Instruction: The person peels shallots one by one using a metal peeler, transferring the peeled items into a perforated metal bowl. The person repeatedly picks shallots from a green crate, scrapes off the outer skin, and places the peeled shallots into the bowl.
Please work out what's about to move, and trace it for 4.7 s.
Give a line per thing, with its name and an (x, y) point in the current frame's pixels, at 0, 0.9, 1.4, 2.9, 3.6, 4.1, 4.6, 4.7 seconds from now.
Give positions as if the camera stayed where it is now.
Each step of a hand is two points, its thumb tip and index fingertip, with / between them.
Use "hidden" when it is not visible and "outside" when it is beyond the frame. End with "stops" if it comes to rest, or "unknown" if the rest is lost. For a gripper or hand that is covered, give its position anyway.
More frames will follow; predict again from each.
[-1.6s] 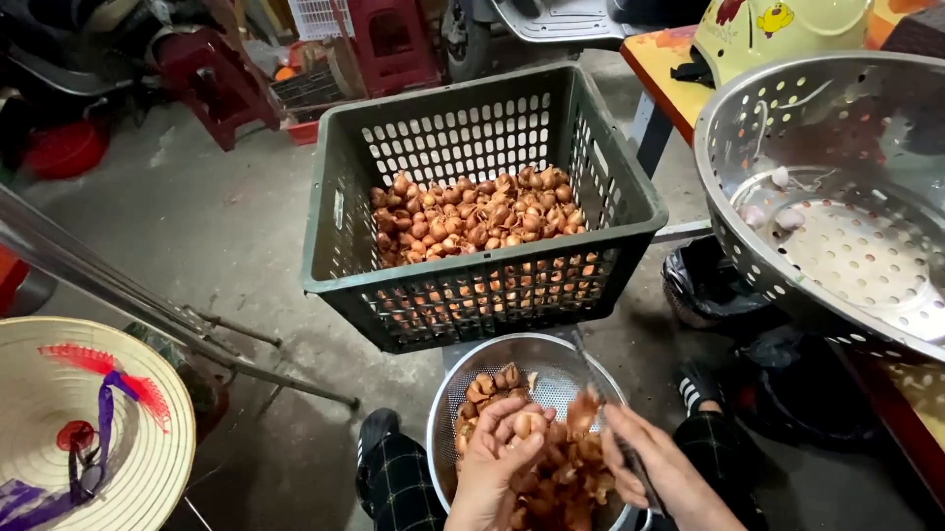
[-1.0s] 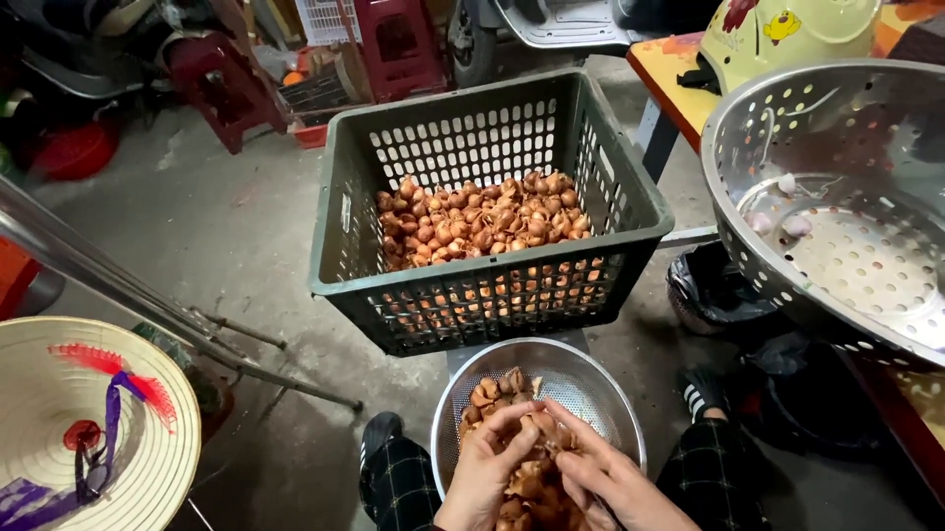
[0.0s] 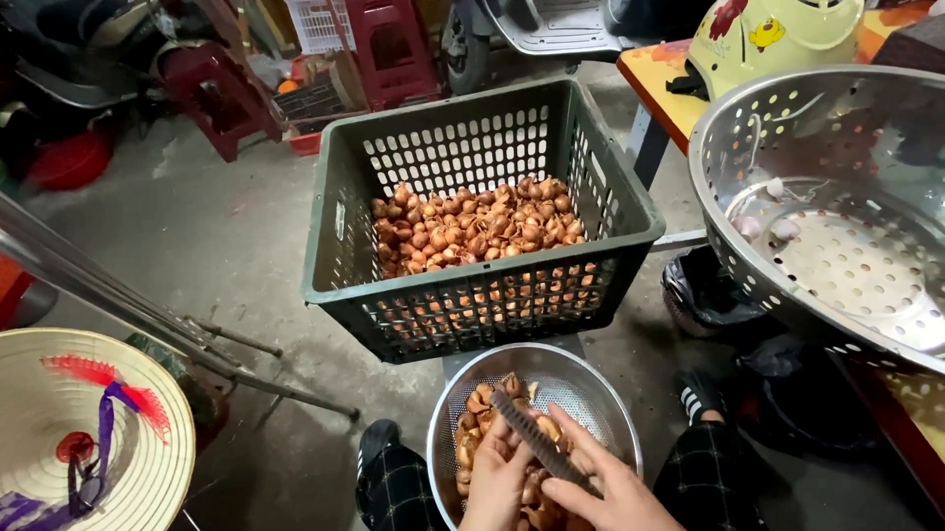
ridged metal peeler knife: (537, 440) (551, 432) (542, 421) (566, 426) (566, 426) stops
small whitish shallot: (543, 431) (536, 451) (543, 412) (549, 421) (560, 433) (558, 422) stops
left hand: (542, 430)/(539, 411) (553, 449)/(549, 436) (538, 421)/(536, 395) (546, 432)/(541, 406) (564, 442)/(553, 428) (556, 427)/(553, 414) stops
right hand: (550, 472)/(553, 404) (557, 463)/(551, 420) (560, 455)/(558, 396) (575, 435)/(551, 406) (572, 431)/(553, 423) (582, 435)/(580, 442) (588, 427)/(555, 405) (587, 429)/(555, 411)

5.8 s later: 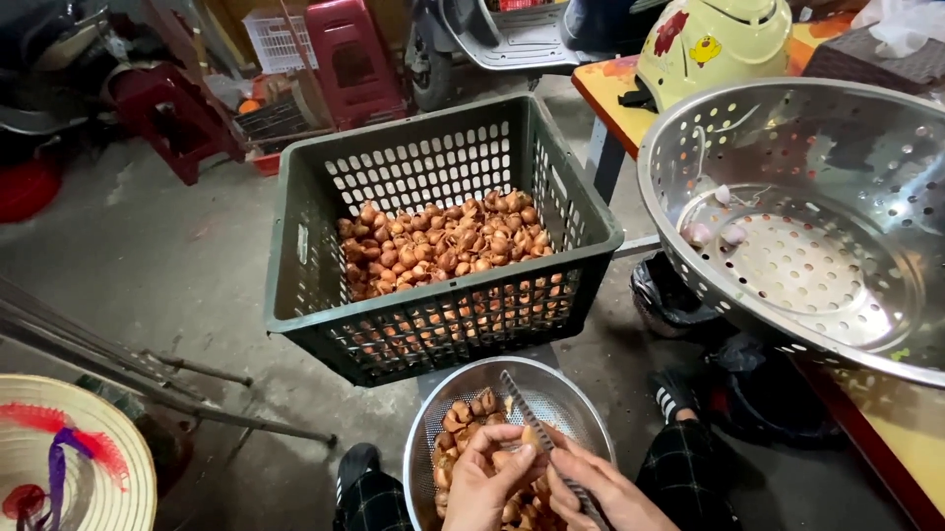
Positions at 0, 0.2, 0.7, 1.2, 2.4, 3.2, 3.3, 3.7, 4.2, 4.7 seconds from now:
ridged metal peeler knife: (545, 440) (547, 438) (569, 436) (540, 458) (539, 441) (568, 424) (570, 436) (521, 433) (530, 444) (542, 444)
small whitish shallot: (530, 438) (531, 441) (525, 445) (519, 448) (518, 436) (527, 428) (528, 427) (511, 429) (513, 431) (522, 428)
left hand: (531, 448)/(523, 434) (529, 452)/(524, 437) (519, 453)/(519, 430) (522, 457)/(506, 436) (519, 442)/(518, 432) (523, 429)/(522, 420) (524, 432)/(522, 421) (517, 437)/(508, 431) (515, 438)/(515, 422) (522, 438)/(521, 415)
right hand: (554, 452)/(524, 433) (552, 448)/(518, 442) (572, 435)/(550, 447) (544, 459)/(520, 456) (556, 451)/(522, 429) (564, 438)/(565, 456) (562, 437)/(579, 485) (537, 461)/(522, 418) (542, 453)/(516, 422) (556, 451)/(524, 421)

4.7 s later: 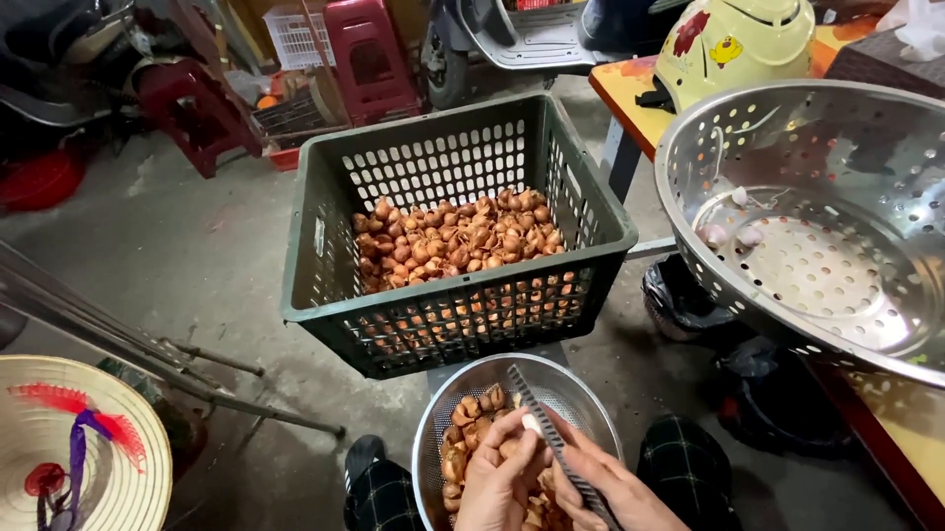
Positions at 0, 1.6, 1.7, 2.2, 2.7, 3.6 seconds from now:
ridged metal peeler knife: (552, 438) (808, 409) (852, 461) (561, 435) (547, 434) (541, 436)
small whitish shallot: (532, 423) (501, 420) (503, 421) (523, 424) stops
left hand: (531, 432)/(530, 410) (492, 422)/(497, 408) (495, 424)/(499, 407) (520, 425)/(522, 408) (523, 427)/(522, 415) (531, 434)/(517, 411)
right hand: (566, 445)/(534, 415) (724, 434)/(631, 390) (768, 434)/(639, 387) (562, 450)/(541, 420) (560, 450)/(531, 428) (548, 445)/(531, 408)

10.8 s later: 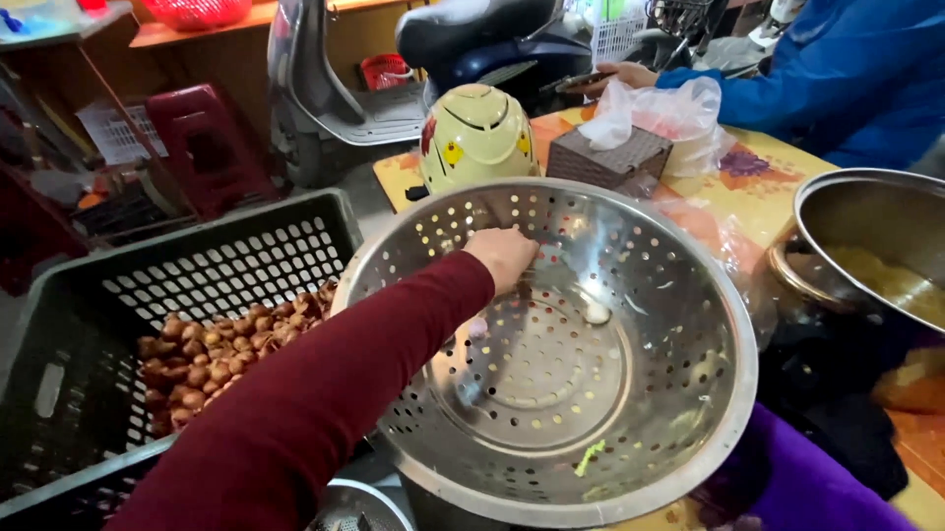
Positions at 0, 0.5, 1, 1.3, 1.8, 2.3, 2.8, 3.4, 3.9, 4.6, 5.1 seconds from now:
small pinkish shallot: hidden (245, 371) outside outside outside outside outside outside outside outside outside
left hand: (507, 271)/(522, 262) (241, 397)/(285, 322) outside/(226, 530) outside outside outside outside outside outside outside outside

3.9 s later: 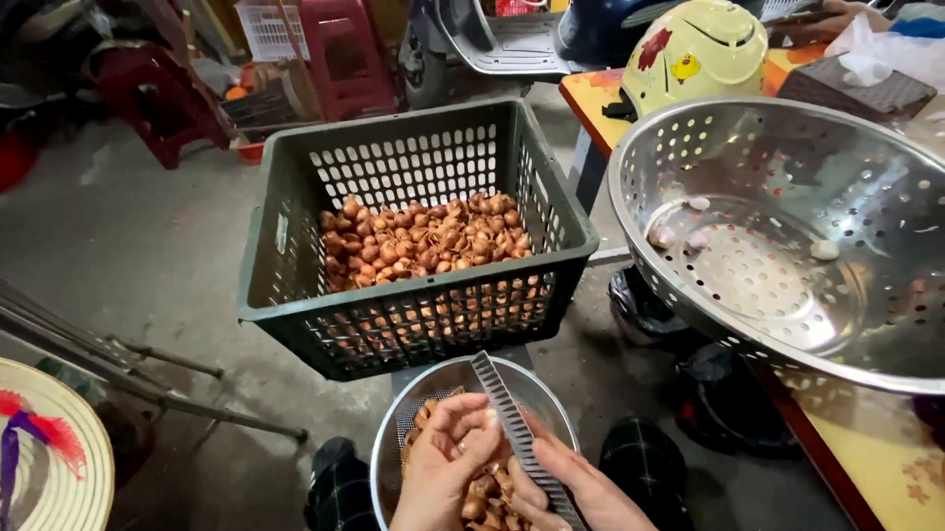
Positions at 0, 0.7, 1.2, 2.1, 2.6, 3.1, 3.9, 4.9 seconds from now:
ridged metal peeler knife: (515, 429) (517, 415) (516, 422) (514, 411) (509, 414) (490, 411) (521, 402) (538, 473)
small pinkish shallot: (493, 423) (492, 428) (490, 415) (488, 414) (487, 409) (484, 396) (494, 411) (484, 405)
left hand: (494, 428)/(486, 404) (487, 424)/(484, 412) (497, 422)/(491, 394) (489, 416)/(488, 397) (489, 414)/(483, 399) (492, 413)/(482, 395) (492, 419)/(489, 404) (480, 407)/(480, 389)
right hand: (532, 445)/(502, 411) (535, 434)/(490, 416) (521, 435)/(501, 385) (519, 432)/(494, 396) (522, 426)/(492, 397) (495, 447)/(495, 383) (525, 434)/(507, 400) (521, 498)/(485, 419)

